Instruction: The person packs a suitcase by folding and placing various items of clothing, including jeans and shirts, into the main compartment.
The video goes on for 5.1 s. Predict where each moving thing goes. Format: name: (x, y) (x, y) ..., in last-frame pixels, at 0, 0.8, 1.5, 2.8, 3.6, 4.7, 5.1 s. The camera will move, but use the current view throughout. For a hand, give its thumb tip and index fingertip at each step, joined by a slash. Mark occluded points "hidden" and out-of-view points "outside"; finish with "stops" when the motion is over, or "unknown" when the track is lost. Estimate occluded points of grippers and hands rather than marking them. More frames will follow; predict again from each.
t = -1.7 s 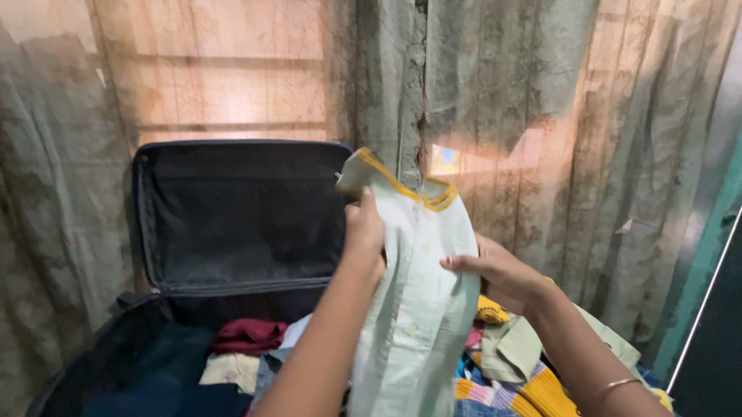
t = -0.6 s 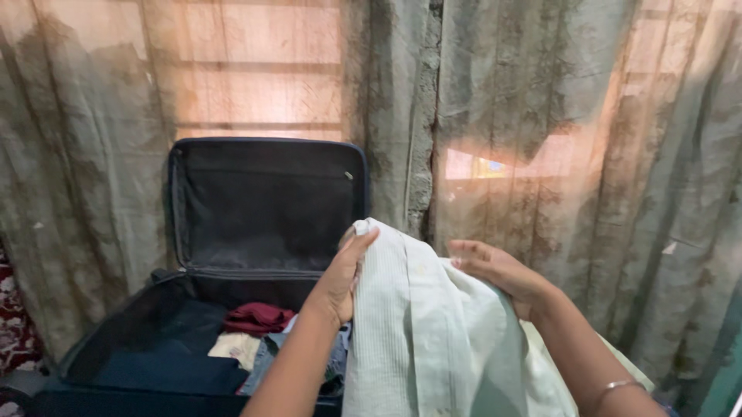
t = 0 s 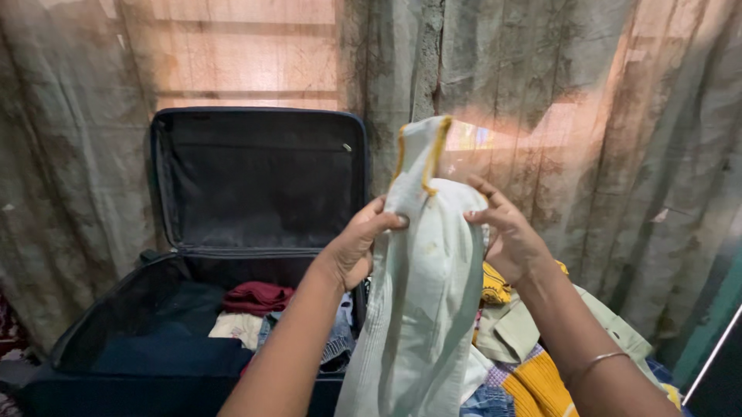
white top with yellow trim: (427, 295) (472, 288) (429, 271) (383, 302) (396, 285) (443, 318) (434, 304)
left hand: (401, 221)/(410, 198) (460, 172)/(483, 179) (419, 184)/(411, 164) (269, 204)/(262, 204) (349, 147)/(336, 145) (418, 238)/(423, 234) (414, 225)/(420, 219)
right hand: (469, 216)/(466, 181) (496, 181)/(479, 176) (423, 174)/(432, 154) (448, 326)/(439, 302) (416, 321)/(402, 307) (461, 245)/(465, 240) (432, 270)/(423, 273)

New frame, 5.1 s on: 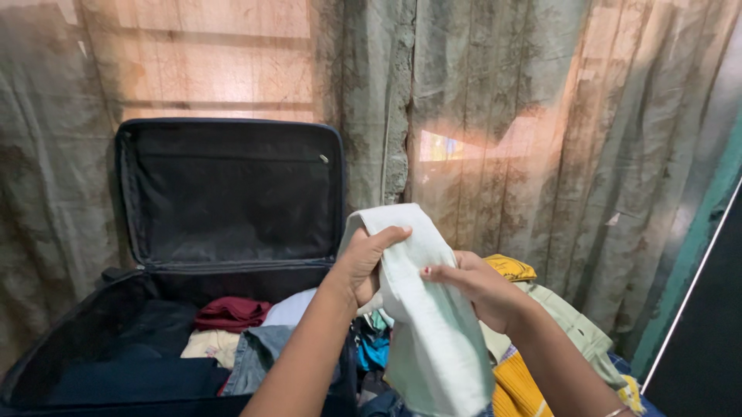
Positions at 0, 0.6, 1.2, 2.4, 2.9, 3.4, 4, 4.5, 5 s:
white top with yellow trim: (429, 303) (432, 273) (448, 261) (438, 254) (444, 298) (424, 282) (437, 279) (444, 238) (413, 237)
left hand: (408, 229)/(411, 223) (408, 213)/(410, 220) (436, 251)/(429, 259) (438, 216)/(426, 212) (473, 226)/(468, 228) (416, 222)/(419, 237) (425, 227)/(422, 243) (436, 271)/(420, 243) (391, 233)/(411, 229)
right hand: (426, 271)/(417, 274) (438, 224)/(428, 218) (445, 224)/(443, 211) (457, 212)/(466, 201) (470, 253)/(469, 239) (457, 215)/(452, 218) (501, 223)/(458, 232) (469, 200)/(448, 191) (431, 234)/(453, 221)

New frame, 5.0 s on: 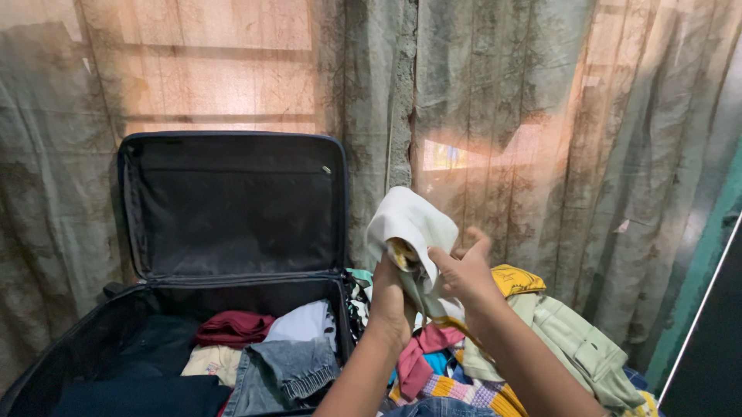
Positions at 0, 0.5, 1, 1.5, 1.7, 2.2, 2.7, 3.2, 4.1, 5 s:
white top with yellow trim: (415, 249) (448, 266) (446, 250) (440, 252) (442, 250) (429, 277) (422, 290) (444, 288) (446, 292) (440, 288)
left hand: (392, 245)/(413, 241) (420, 261)/(424, 236) (422, 248)/(432, 241) (412, 224)/(447, 239) (406, 237)/(430, 237) (394, 270)/(368, 247) (420, 265)/(403, 233) (421, 232)/(430, 231) (413, 209)/(416, 207) (434, 257)/(432, 250)
right hand: (433, 245)/(455, 231) (460, 241)/(459, 235) (472, 247)/(456, 249) (457, 271)/(469, 223) (461, 254)/(460, 238) (451, 252)/(442, 252) (444, 257)/(441, 242) (453, 221)/(447, 203) (455, 247)/(454, 227) (462, 221)/(449, 222)

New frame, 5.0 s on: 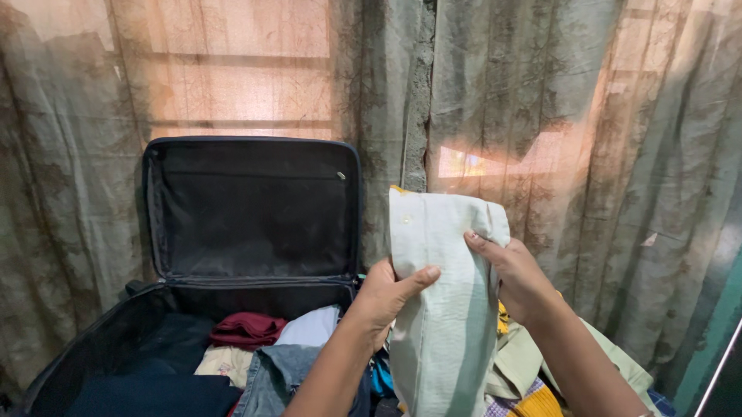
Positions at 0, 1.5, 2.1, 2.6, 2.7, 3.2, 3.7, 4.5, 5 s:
white top with yellow trim: (446, 303) (446, 323) (421, 306) (394, 312) (395, 307) (402, 301) (425, 305) (427, 326) (430, 323)
left hand: (439, 273)/(439, 264) (387, 245)/(419, 253) (368, 214)/(362, 194) (339, 202)/(320, 203) (335, 200)/(316, 200) (312, 204)/(299, 205) (356, 211)/(360, 223) (421, 297)/(430, 283) (401, 256)/(411, 279)
right hand: (470, 235)/(458, 236) (476, 262)/(465, 212) (454, 307)/(437, 304) (409, 367)/(408, 340) (412, 352)/(413, 340) (435, 300)/(409, 302) (454, 328)/(437, 317) (451, 280)/(439, 290) (452, 262)/(434, 277)

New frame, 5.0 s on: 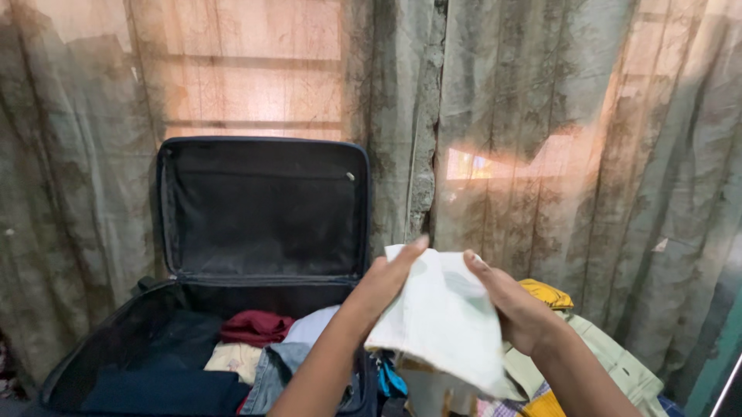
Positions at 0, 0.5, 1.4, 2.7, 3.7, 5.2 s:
white top with yellow trim: (441, 319) (449, 284) (464, 288) (464, 274) (500, 278) (296, 278)
left hand: (412, 252)/(423, 275) (407, 234)/(399, 232) (461, 291)/(450, 271) (514, 319)/(504, 256) (506, 322)/(491, 249) (251, 264)/(263, 267)
right hand: (463, 259)/(445, 274) (470, 241)/(460, 239) (503, 242)/(487, 247) (545, 232)/(505, 244) (530, 251)/(501, 264) (352, 265)/(330, 262)

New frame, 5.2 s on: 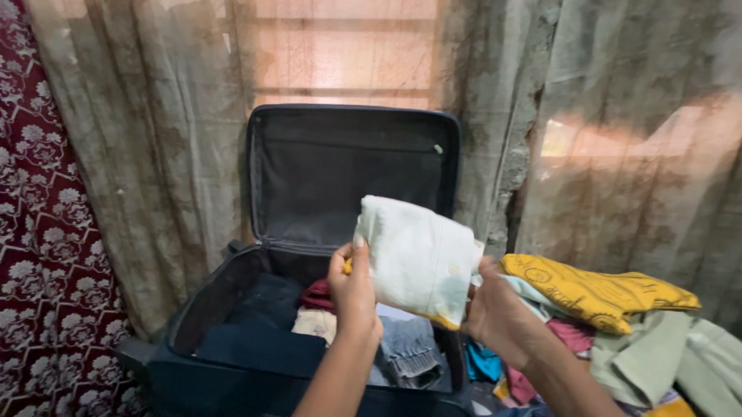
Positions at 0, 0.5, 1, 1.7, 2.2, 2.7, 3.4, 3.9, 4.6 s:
white top with yellow trim: (417, 261) (371, 323) (341, 350) (349, 354) stops
light olive green pants: (678, 359) (678, 359) (678, 359) (678, 359) (678, 359) (678, 359) (675, 387) (677, 368) (608, 358)
left hand: (360, 241)/(367, 244) (350, 310)/(325, 306) (320, 339)/(319, 309) (335, 325)/(335, 316) (485, 298)/(497, 303) (632, 371)/(615, 353) (644, 389)/(636, 371) outside/(707, 321) (555, 229)/(587, 225)
right hand: (483, 252)/(446, 245) (390, 322)/(413, 299) (355, 359)/(366, 325) (381, 328)/(380, 321) (548, 290)/(531, 285) (645, 353)/(669, 345) (717, 380)/(734, 397) (737, 236)/(706, 253) (662, 349)/(662, 282)

